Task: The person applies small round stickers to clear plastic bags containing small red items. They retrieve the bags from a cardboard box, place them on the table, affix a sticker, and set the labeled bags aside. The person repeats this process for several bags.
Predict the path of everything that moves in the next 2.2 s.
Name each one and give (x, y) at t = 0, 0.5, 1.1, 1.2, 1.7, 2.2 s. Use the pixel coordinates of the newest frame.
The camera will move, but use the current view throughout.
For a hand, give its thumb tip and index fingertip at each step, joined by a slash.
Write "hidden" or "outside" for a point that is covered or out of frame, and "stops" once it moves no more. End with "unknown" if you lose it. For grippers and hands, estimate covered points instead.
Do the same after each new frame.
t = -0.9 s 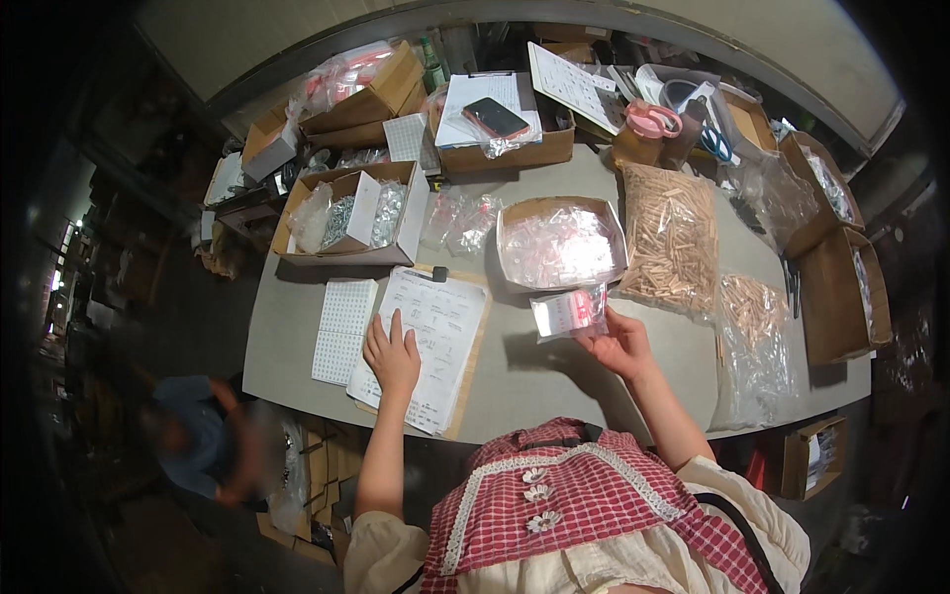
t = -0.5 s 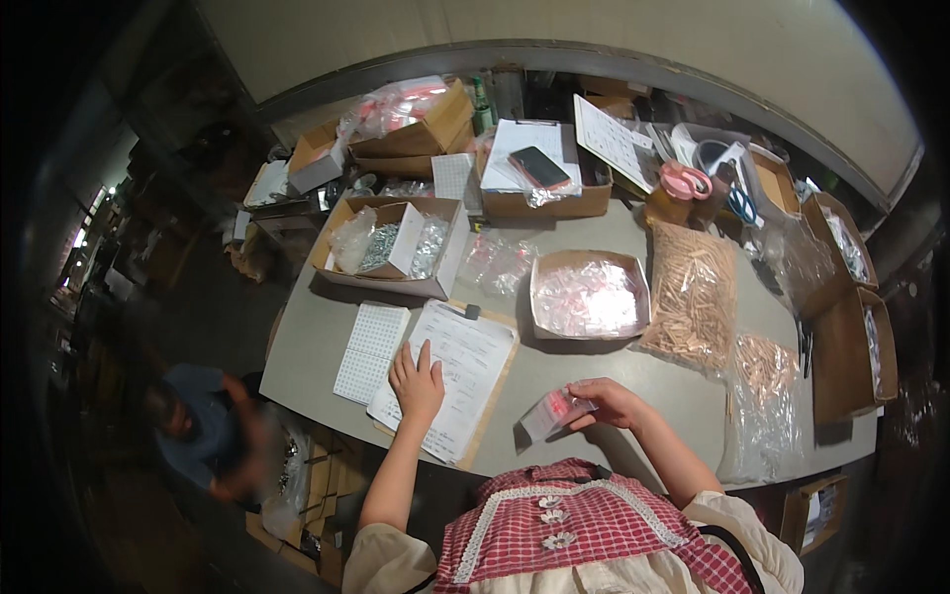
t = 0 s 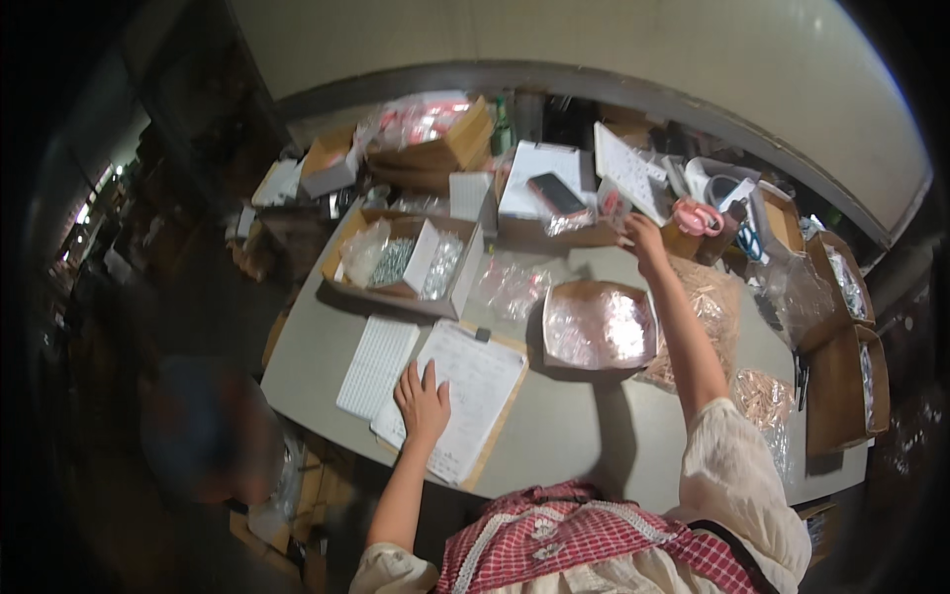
right hand: (623, 217)/(623, 215) (573, 432)/(560, 425) (561, 431)/(547, 418) (563, 431)/(548, 418) unknown

